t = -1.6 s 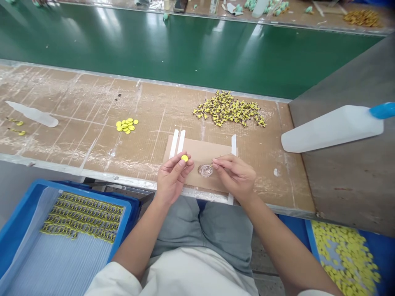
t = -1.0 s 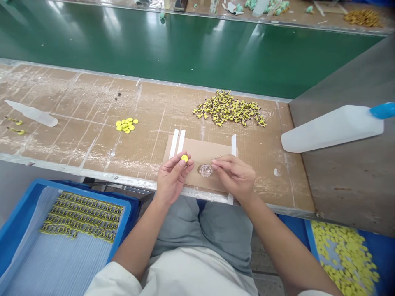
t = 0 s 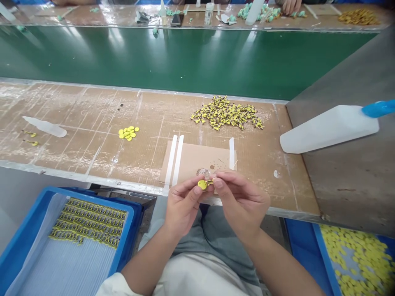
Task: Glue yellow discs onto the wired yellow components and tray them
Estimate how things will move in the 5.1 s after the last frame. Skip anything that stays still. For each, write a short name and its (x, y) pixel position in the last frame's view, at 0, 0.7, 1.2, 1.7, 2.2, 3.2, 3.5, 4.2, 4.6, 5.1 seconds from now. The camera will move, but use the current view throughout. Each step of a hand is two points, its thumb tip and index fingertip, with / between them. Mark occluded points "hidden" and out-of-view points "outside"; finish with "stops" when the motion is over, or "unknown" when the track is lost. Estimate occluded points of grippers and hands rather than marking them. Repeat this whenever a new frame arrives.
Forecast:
yellow disc: (202, 185) (201, 189) (201, 188) (201, 187) (201, 188) (199, 189) (200, 190) (200, 210) (203, 209) (205, 212)
small yellow and black component: (209, 183) (208, 187) (206, 187) (205, 185) (204, 186) (201, 189) (202, 189) (203, 206) (204, 204) (207, 207)
left hand: (201, 187)/(201, 177) (199, 190)/(201, 180) (200, 189)/(201, 180) (201, 189)/(202, 179) (200, 190)/(200, 181) (200, 192)/(199, 181) (202, 193)/(200, 182) (204, 217)/(196, 204) (207, 214)/(198, 204) (205, 211)/(204, 206)
right hand: (217, 182)/(220, 177) (214, 187)/(218, 182) (212, 187)/(217, 183) (211, 187)/(215, 182) (210, 189)/(212, 185) (207, 191)/(206, 186) (208, 190)/(208, 185) (207, 203)/(208, 199) (209, 202)/(210, 197) (213, 206)/(215, 202)

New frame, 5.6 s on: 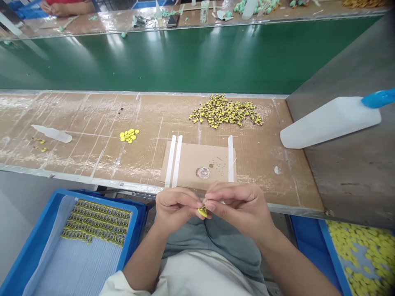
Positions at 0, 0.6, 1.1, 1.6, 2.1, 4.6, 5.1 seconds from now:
yellow disc: (202, 213) (194, 205) (191, 198) (188, 197) (191, 194) hidden hidden
small yellow and black component: (204, 209) (197, 202) (193, 194) (190, 194) (193, 192) hidden hidden
left hand: (204, 212)/(202, 207) (196, 206)/(194, 198) (192, 205)/(190, 191) (188, 197)/(190, 190) (190, 193)/(194, 191) unknown
right hand: (208, 207)/(210, 202) (200, 199)/(200, 195) (198, 196)/(197, 191) (193, 192)/(193, 186) (195, 188)/(194, 184) unknown

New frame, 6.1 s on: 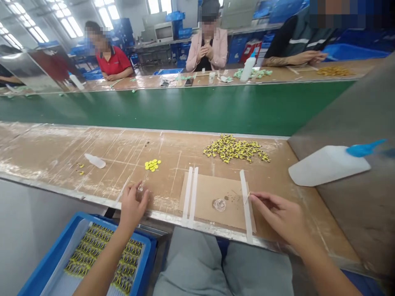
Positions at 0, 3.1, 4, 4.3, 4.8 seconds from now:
left hand: (148, 190)/(143, 181) (175, 164)/(171, 157) (214, 174)/(209, 162) (216, 168)/(217, 167) (214, 168)/(215, 166)
right hand: (255, 199)/(253, 197) (184, 266)/(183, 258) (209, 166)/(212, 162) (214, 170)/(213, 160) (211, 173)/(209, 163)

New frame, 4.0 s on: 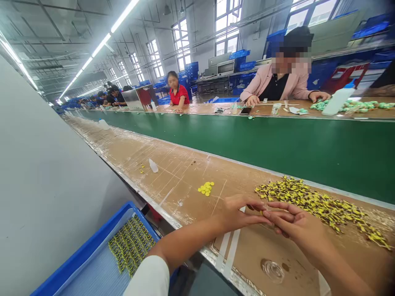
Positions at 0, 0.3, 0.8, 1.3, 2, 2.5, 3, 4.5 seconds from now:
yellow disc: hidden hidden hidden (255, 200) (254, 198) (255, 200) (254, 198) (248, 232)
small yellow and black component: hidden hidden hidden hidden (287, 213) (296, 217) (297, 217) (298, 259)
left hand: (271, 224)/(263, 205) (273, 217)/(274, 215) (271, 216)/(271, 212) (257, 204)/(254, 195) (253, 197)/(252, 194) (253, 200)/(255, 196) (252, 198)/(254, 194) (250, 235)/(247, 226)
right hand: (264, 210)/(266, 206) (271, 218)/(270, 205) (266, 220)/(262, 205) (292, 214)/(292, 207) (286, 220)/(286, 218) (305, 223)/(297, 220) (301, 223)/(297, 218) (303, 260)/(301, 250)

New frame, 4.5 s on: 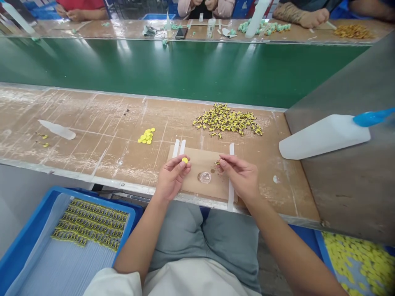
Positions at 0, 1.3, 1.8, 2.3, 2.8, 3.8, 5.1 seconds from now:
yellow disc: (185, 160) (185, 161) (185, 161) (184, 161) (185, 161) (188, 168) (211, 186)
small yellow and black component: (218, 163) (207, 172) (206, 173) (208, 172) (207, 174) (214, 171) (218, 185)
thin toothpick: (223, 173) hidden hidden hidden hidden (221, 179) (227, 200)
left hand: (185, 163)/(184, 156) (186, 163)/(185, 157) (185, 164)/(185, 156) (185, 163)/(185, 157) (185, 164)/(185, 157) (187, 170)/(186, 163) (211, 187)/(211, 177)
right hand: (220, 162)/(220, 156) (212, 174)/(208, 171) (211, 174)/(208, 172) (214, 174)/(210, 169) (213, 175)/(208, 169) (219, 170)/(220, 168) (225, 183)/(228, 181)

